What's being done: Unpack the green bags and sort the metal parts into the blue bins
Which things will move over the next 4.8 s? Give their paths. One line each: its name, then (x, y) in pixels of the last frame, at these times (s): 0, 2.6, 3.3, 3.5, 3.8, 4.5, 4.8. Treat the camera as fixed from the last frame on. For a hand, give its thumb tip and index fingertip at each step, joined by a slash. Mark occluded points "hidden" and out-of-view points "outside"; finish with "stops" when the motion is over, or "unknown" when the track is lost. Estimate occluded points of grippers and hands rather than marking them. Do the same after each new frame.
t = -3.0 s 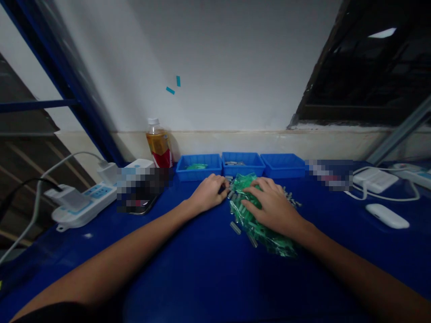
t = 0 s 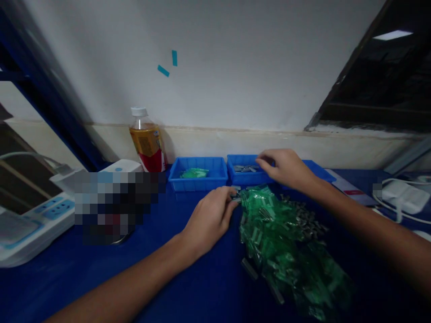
small metal cylinder: hidden (297, 250) (277, 238) (268, 235) (257, 226) hidden hidden
right hand: (259, 165)/(257, 165) (311, 260)/(317, 279) (277, 250)/(273, 231) (269, 240)/(265, 236) (261, 236)/(256, 230) (263, 163)/(267, 161) (260, 168)/(264, 163)

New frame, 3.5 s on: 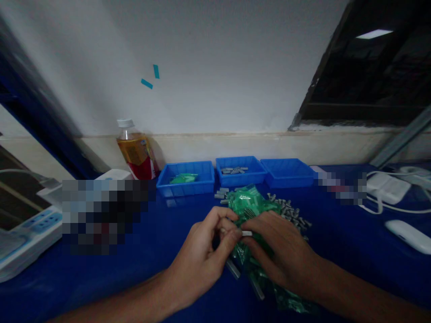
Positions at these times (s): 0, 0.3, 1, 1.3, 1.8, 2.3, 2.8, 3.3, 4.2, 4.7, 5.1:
small metal cylinder: (246, 233) (237, 225) hidden hidden hidden hidden hidden hidden hidden hidden hidden
small metal cylinder: (233, 268) (233, 268) hidden hidden hidden hidden (248, 260) (247, 207) (246, 168) hidden hidden
small metal cylinder: (257, 286) (257, 286) (257, 286) (257, 286) (257, 286) (257, 286) (257, 286) (257, 286) (257, 286) (249, 294) (239, 250)
left hand: (239, 232)/(239, 225) (230, 227)/(231, 230) (240, 282)/(234, 284) (239, 281)/(229, 283) (229, 265)/(236, 271) (235, 264)/(237, 268) (235, 265)/(243, 264) (237, 257)/(226, 280) (237, 284)/(250, 285) (244, 303)/(241, 299) (232, 251)/(232, 259)
right hand: (248, 238)/(243, 235) (241, 235)/(235, 230) (250, 164)/(254, 162) (248, 169)/(253, 164) (249, 164)/(250, 166) (247, 265)/(238, 263) (250, 268)/(245, 269) (250, 272)/(238, 265) (250, 168)/(249, 167) (246, 167)/(245, 163) (245, 225)/(242, 219)

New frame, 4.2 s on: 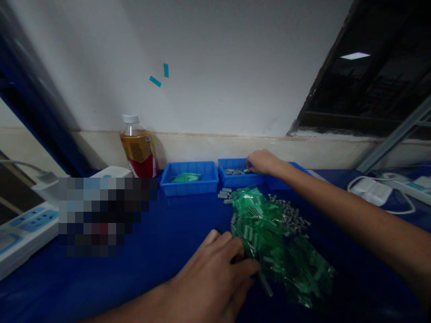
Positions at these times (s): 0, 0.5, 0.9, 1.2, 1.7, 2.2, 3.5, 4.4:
small metal cylinder: (265, 284) (258, 291) (248, 247) (251, 246) (250, 244) (259, 164) hidden hidden
left hand: (247, 281)/(259, 282) (255, 300)/(252, 295) (243, 247)/(243, 255) (244, 247)/(246, 249) (244, 243)/(244, 253) (222, 210)/(231, 197) (227, 214)/(234, 217) (232, 220)/(238, 213)
right hand: (251, 170)/(250, 169) (247, 168)/(247, 164) (254, 222)/(250, 217) (252, 252)/(251, 250) (253, 257)/(248, 246) (264, 167)/(261, 167) (244, 224)/(234, 216) (244, 217)/(241, 218)

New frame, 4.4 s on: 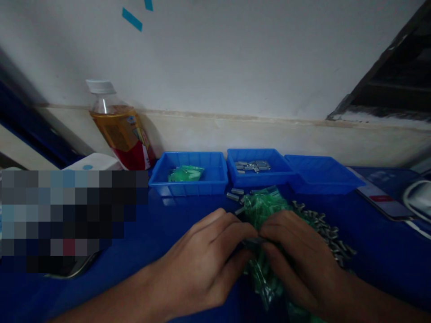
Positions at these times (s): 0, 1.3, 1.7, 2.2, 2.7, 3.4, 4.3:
small metal cylinder: (253, 242) (252, 243) (278, 204) (267, 167) hidden hidden hidden
small metal cylinder: hidden hidden hidden (237, 222) (237, 223) (237, 223) (253, 242)
left hand: (246, 251)/(256, 242) (248, 250)/(252, 245) (245, 240)/(251, 223) (232, 229)/(234, 229) (231, 226)/(235, 229) (233, 226)/(239, 223) (246, 251)/(255, 245)
right hand: (265, 247)/(259, 249) (264, 251)/(260, 250) (285, 211)/(279, 206) (268, 169)/(267, 167) unknown

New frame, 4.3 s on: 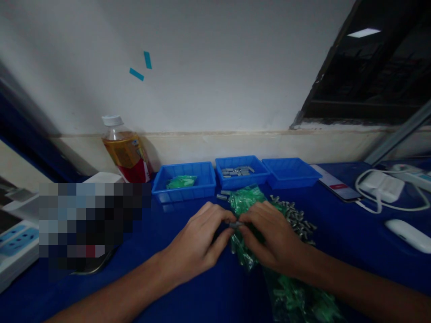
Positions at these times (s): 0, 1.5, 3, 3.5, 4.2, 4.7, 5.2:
green plastic bag: (244, 251) (244, 251) (244, 245) (244, 244) (241, 245) (242, 232) (249, 237)
bunch of metal cylinders: hidden hidden (247, 244) (246, 241) (245, 243) (239, 250) hidden
left hand: (230, 231)/(236, 226) (230, 227)/(230, 231) (239, 252)/(242, 234) (238, 251)/(241, 234) (239, 260)/(243, 234) (225, 235)/(239, 236) (252, 280)/(257, 280)
right hand: (241, 227)/(241, 230) (240, 233)/(234, 225) (254, 170)/(252, 167) (252, 170)/(249, 166) (262, 227)/(245, 225) (254, 240)/(246, 222) (258, 237)/(256, 225)

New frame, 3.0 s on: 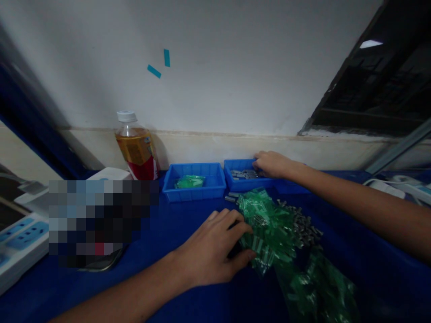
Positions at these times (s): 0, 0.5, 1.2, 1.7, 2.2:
green plastic bag: (260, 249) (260, 248) (260, 248) (264, 237) (271, 242)
left hand: (251, 255)/(253, 237) (251, 254)/(253, 237) (252, 262)/(255, 237) (241, 238)/(256, 239) (270, 284)/(273, 283)
right hand: (261, 173)/(259, 171) (259, 174)/(256, 169) (278, 232)/(261, 229) (270, 244)/(261, 226) (274, 241)/(272, 229)

